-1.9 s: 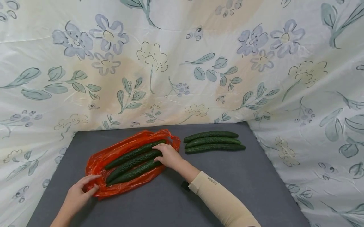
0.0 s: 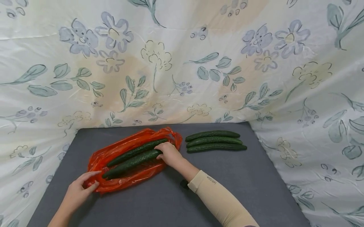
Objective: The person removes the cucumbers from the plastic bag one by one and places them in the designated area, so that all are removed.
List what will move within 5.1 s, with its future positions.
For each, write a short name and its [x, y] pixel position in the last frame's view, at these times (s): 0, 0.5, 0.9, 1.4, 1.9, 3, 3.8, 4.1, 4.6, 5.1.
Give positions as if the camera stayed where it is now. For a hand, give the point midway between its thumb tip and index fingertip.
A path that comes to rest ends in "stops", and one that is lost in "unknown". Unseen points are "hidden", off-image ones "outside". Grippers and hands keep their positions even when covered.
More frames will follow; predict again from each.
green cucumber: [136, 161] [132, 155] [142, 149] [162, 144] [183, 144] [213, 149] [218, 154] stops
right hand: [155, 154] [155, 147] [166, 141] [185, 139] [203, 142] [232, 150] [235, 155] [236, 154] [232, 153] [226, 151]

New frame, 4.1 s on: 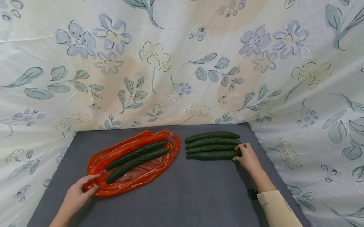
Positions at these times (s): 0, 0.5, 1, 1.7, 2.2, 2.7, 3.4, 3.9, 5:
right hand: [236, 155] [231, 154] [225, 152] [222, 153] [230, 159] [229, 155] [219, 147] [205, 142] [169, 143]

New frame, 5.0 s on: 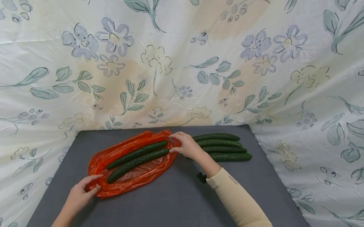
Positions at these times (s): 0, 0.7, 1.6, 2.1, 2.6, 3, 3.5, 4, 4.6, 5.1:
green cucumber: [136, 162] [136, 162] [136, 162] [136, 162] [134, 157] [136, 152] [143, 143] [161, 138] [183, 140] [195, 144]
right hand: [170, 144] [153, 147] [153, 157] [153, 155] [153, 151] [156, 145] [165, 138] [181, 136] [198, 140] [212, 145]

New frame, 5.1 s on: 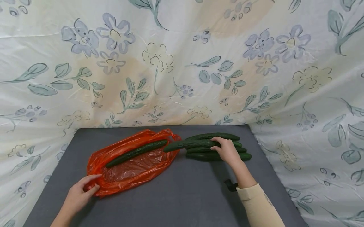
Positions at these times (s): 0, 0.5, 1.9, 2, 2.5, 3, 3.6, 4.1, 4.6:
green cucumber: [196, 143] [211, 148] [221, 163] stops
right hand: [213, 145] [228, 150] [237, 165] [237, 165] [232, 160] [219, 152] [206, 147] [196, 144] [185, 140]

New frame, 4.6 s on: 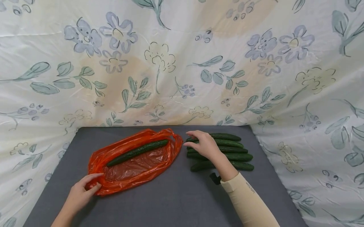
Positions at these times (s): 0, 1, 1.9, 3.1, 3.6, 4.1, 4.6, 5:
green cucumber: [136, 152] [136, 152] [136, 152] [137, 156] [138, 159] [136, 158] [133, 153] [131, 149]
right hand: [186, 140] [163, 141] [149, 148] [151, 153] [151, 155] [148, 153] [147, 149] [147, 145]

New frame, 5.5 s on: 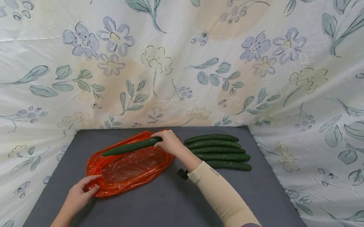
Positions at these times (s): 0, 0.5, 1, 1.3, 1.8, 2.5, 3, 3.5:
green cucumber: [136, 146] [151, 142] [169, 141] [178, 144] [194, 148] [215, 157] [222, 168] [223, 172]
right hand: [153, 142] [166, 139] [183, 140] [192, 143] [207, 148] [229, 157] [236, 170] [237, 174]

